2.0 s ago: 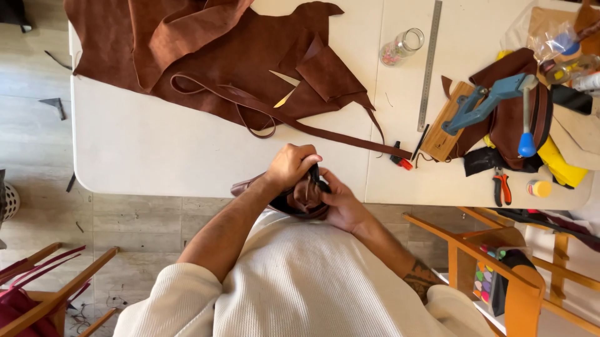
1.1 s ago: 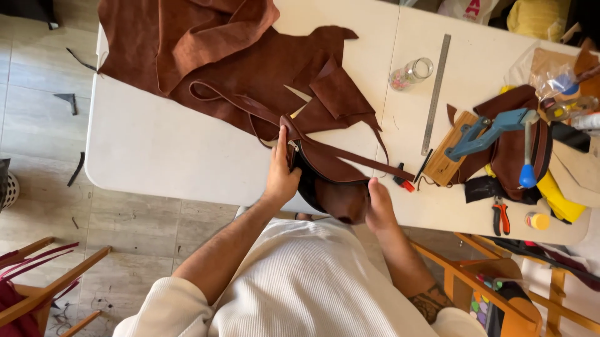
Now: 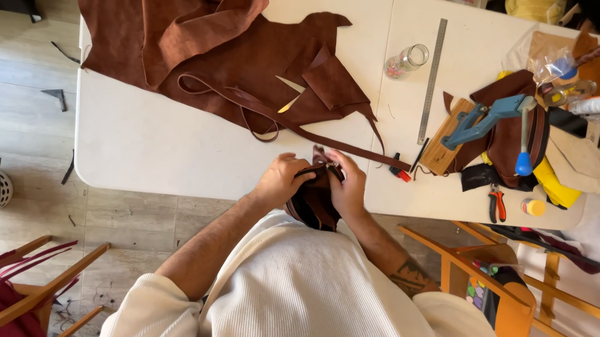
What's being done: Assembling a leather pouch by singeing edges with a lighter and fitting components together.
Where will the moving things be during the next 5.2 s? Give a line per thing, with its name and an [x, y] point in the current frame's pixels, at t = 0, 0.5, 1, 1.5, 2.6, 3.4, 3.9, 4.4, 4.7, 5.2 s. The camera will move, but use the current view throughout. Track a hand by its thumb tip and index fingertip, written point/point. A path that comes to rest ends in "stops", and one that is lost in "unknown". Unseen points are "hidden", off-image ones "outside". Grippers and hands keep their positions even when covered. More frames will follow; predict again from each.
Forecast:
brown and black leather pouch: [315, 195] [314, 202] [310, 193] [318, 232] [348, 225] [330, 196] [336, 165] [348, 140] [331, 155] [316, 152]
left hand: [315, 177]/[311, 173] [325, 164]/[319, 162] [301, 164]/[310, 152] [304, 229]/[306, 225] [316, 199]/[327, 191] [331, 148]/[340, 144] [314, 170]/[305, 183] [333, 182]/[332, 180] [313, 139]/[319, 126] [268, 129]/[297, 136]
right hand: [326, 170]/[328, 151] [335, 185]/[324, 162] [345, 200]/[345, 184] [378, 189]/[362, 182] [411, 211]/[393, 209] [354, 219]/[333, 205] [373, 166]/[348, 151] [343, 185]/[356, 151] [355, 181]/[351, 165] [393, 165]/[342, 148]

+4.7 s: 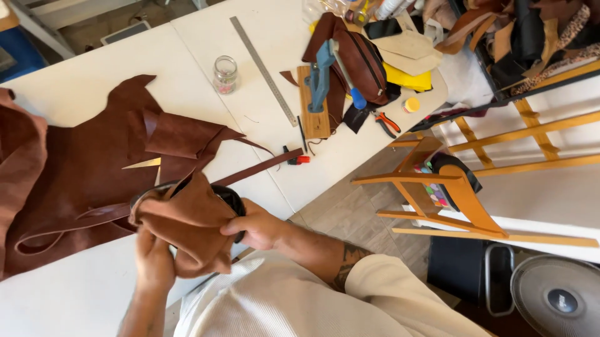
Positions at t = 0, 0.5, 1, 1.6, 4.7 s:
brown and black leather pouch: [190, 225] [175, 234] [190, 230] [189, 241] hidden
left hand: [166, 222]/[165, 204] [113, 250]/[156, 226] [170, 238]/[155, 212] [206, 269]/[199, 226] unknown
right hand: [224, 233]/[212, 221] [248, 191]/[189, 216] [247, 170]/[201, 193] [282, 179]/[250, 186] [358, 60]/[359, 59]

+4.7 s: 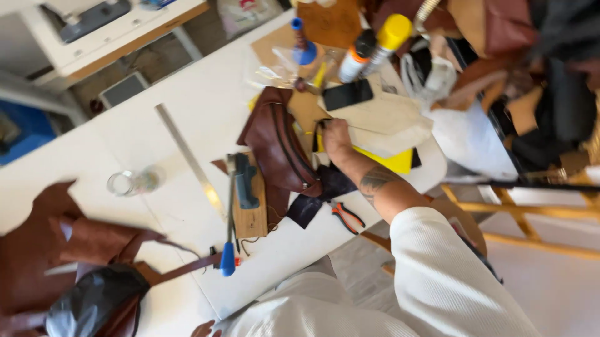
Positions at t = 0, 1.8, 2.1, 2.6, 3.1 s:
roll of black webbing strap: [321, 134] outside outside outside outside
right hand: [325, 131]/[327, 130] outside outside outside outside

